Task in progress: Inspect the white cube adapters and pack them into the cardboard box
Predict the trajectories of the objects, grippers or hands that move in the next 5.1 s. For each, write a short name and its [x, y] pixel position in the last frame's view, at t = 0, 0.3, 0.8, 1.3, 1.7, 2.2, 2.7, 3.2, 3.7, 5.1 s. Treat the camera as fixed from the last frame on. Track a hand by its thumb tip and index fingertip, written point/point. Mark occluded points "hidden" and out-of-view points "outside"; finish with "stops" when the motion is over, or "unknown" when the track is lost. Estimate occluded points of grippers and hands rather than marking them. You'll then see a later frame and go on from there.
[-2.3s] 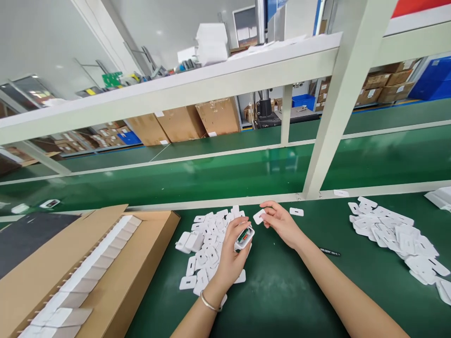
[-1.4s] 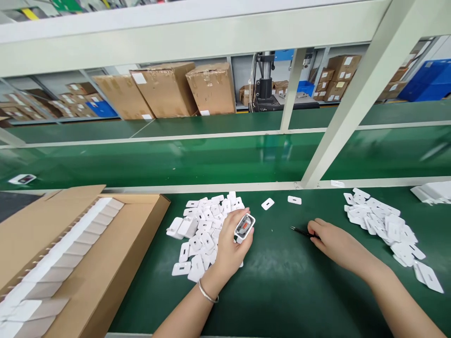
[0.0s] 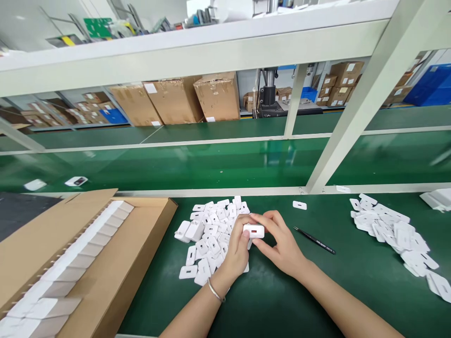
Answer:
white cube adapter: [254, 231] [256, 235] [260, 229] [262, 230] [261, 232] [261, 233] [260, 231] [261, 230] [261, 229] [261, 226]
white slotted cover plate: [254, 231] [257, 236] [260, 234] [264, 237] [262, 241] [263, 240] [262, 237] [262, 235] stops
left hand: [247, 227]/[256, 224] [252, 236]/[260, 226] [257, 230]/[262, 220] [261, 232]/[257, 231] [262, 235]/[253, 238] [261, 235]/[255, 239] [256, 228]/[256, 236] [258, 226]/[256, 235] [259, 225]/[253, 234] [257, 224]/[252, 234]
right hand: [256, 235]/[251, 217] [262, 228]/[253, 226] [265, 226]/[260, 227] [267, 232]/[263, 229] [265, 235]/[261, 232] [269, 231]/[262, 232] [267, 228]/[263, 232] [266, 226]/[261, 230] [267, 224]/[260, 228] [265, 223]/[261, 225]

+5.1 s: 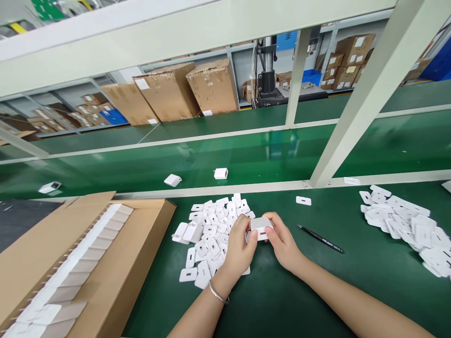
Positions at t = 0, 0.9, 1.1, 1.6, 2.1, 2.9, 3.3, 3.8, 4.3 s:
white cube adapter: [261, 227] [248, 223] [254, 223] [258, 219] [271, 233] [269, 240] [272, 245] [276, 244] [256, 228]
white slotted cover plate: [263, 234] [252, 230] [258, 231] [262, 224] [273, 238] [272, 249] [267, 243] [262, 235] [257, 228]
white cube adapter: [221, 174] [221, 174] [246, 170] [256, 205] [271, 204] stops
left hand: [256, 225]/[252, 235] [247, 226]/[241, 230] [253, 227]/[246, 229] [256, 221]/[250, 225] [272, 234]/[260, 235] [267, 239]/[258, 243] [249, 240]/[269, 231] [267, 254]/[272, 228] [259, 240]/[255, 216]
right hand: [265, 224]/[262, 226] [261, 189]/[263, 176] [260, 172]/[259, 157] [267, 202]/[264, 191] [281, 229]/[270, 224] [274, 240]/[268, 236] [270, 257]/[277, 231] [273, 259]/[275, 231] [277, 243]/[272, 219]

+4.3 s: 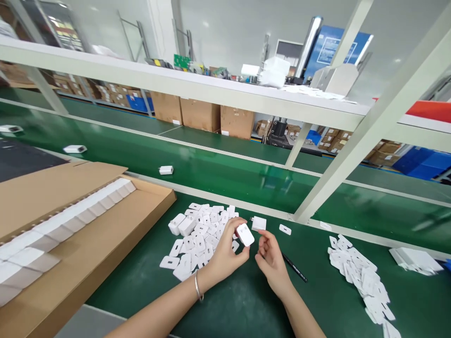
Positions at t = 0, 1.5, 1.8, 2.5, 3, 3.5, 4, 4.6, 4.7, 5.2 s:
black tweezers: [295, 268] [295, 268] [295, 268] [295, 268] [295, 268] [295, 268] [295, 268] [295, 268] [277, 246] [276, 226]
white cube adapter: [259, 223] [259, 223] [259, 223] [250, 237] [247, 250] [244, 248] [239, 248] [239, 235] [240, 236] [238, 232]
white slotted cover plate: [285, 229] [282, 232] [287, 231] [278, 228] [258, 243] [267, 234] [261, 239] stops
left hand: [244, 246]/[247, 224] [143, 218]/[144, 205] [249, 236]/[253, 218] [245, 240]/[263, 232] [243, 244]/[257, 251] [242, 241]/[257, 250] [238, 235]/[253, 252] [251, 243]/[239, 235] [250, 244]/[241, 235] [247, 241]/[242, 227]
right hand: [257, 253]/[258, 232] [282, 231]/[284, 230] [289, 231]/[288, 229] [278, 233]/[280, 229] [261, 249]/[260, 241] [269, 239]/[269, 234] [264, 244]/[264, 238] [281, 251]/[285, 253] [284, 251]/[284, 256] [282, 237]/[276, 229]

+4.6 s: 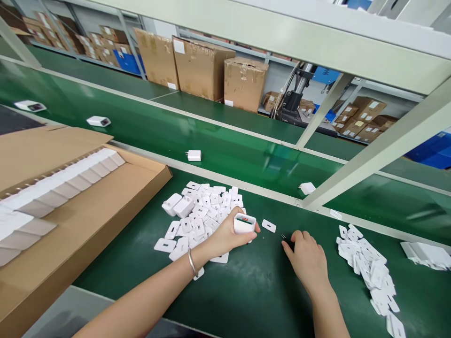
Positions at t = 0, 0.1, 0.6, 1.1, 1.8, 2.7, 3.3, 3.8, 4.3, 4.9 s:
black tweezers: [290, 241] [291, 241] [296, 225] [312, 244] [291, 255] [295, 251] [299, 253] [291, 253] [283, 250] [291, 230]
white cube adapter: [245, 223] [245, 224] [243, 220] [252, 231] [253, 239] [253, 238] [255, 238] [255, 238] [255, 238] [245, 218]
left hand: [259, 234]/[244, 223] [256, 234]/[246, 223] [255, 232]/[248, 214] [257, 243]/[262, 227] [253, 252]/[262, 237] [252, 250]/[263, 234] [254, 249]/[263, 233] [256, 248]/[263, 231] [256, 247]/[263, 231] [242, 212]/[251, 207]
right hand: [287, 239]/[292, 242] [291, 239]/[291, 245] [294, 228]/[286, 218] [298, 236]/[286, 227] [272, 245]/[266, 241] [278, 245]/[270, 243] [279, 245]/[272, 243] [272, 244]/[265, 239] [265, 245]/[259, 241] [283, 223]/[278, 219]

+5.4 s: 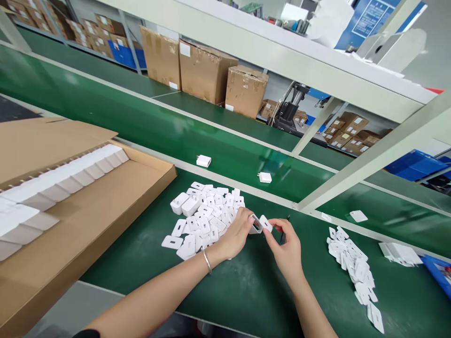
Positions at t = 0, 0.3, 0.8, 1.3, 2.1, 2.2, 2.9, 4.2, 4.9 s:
white cube adapter: [254, 224] [249, 220] [245, 212] [257, 224] [259, 235] [259, 235] [259, 235] [260, 234] [261, 237]
white slotted cover plate: [266, 223] [252, 221] [246, 213] [258, 225] [258, 239] stops
white cube adapter: [265, 177] [265, 177] [273, 181] [264, 209] stops
left hand: [251, 215]/[256, 223] [251, 216]/[253, 217] [242, 208]/[247, 209] [257, 220]/[265, 217] [260, 232]/[267, 235] [260, 232]/[267, 235] [261, 231]/[267, 232] [261, 235]/[267, 224] [260, 229]/[270, 230]
right hand: [267, 228]/[267, 224] [254, 224]/[252, 215] [271, 181]/[271, 176] [268, 220]/[260, 214] [263, 232]/[262, 240] [264, 232]/[262, 240] [261, 231]/[259, 241] [270, 228]/[259, 240] [261, 234]/[258, 239]

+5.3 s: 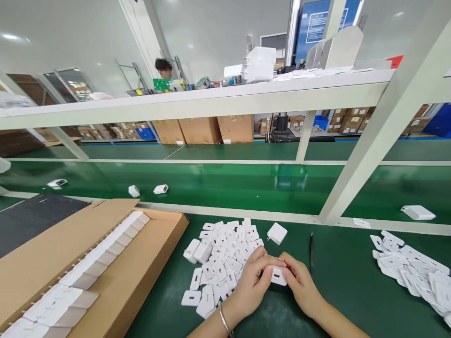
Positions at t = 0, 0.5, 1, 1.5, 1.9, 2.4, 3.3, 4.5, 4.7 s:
white cube adapter: [278, 275] [277, 272] [278, 274] [271, 269] [267, 264] [274, 261] [269, 253] [94, 282] hidden
white slotted cover plate: [278, 277] [277, 275] [276, 276] [270, 282] [267, 278] [275, 271] hidden hidden hidden
left hand: [274, 263]/[287, 265] [272, 262]/[284, 264] [271, 264]/[283, 266] [257, 249]/[273, 244] [258, 245]/[273, 245] [270, 263]/[271, 253] [265, 249]/[269, 234] [101, 272]/[93, 272] [112, 258]/[105, 248]
right hand: [280, 266]/[284, 277] [276, 270]/[279, 276] [273, 274]/[280, 277] [274, 274]/[273, 272] [271, 276]/[267, 256] [278, 265]/[276, 266] [275, 262]/[272, 251] [293, 244]/[291, 248] [337, 225]/[342, 219]

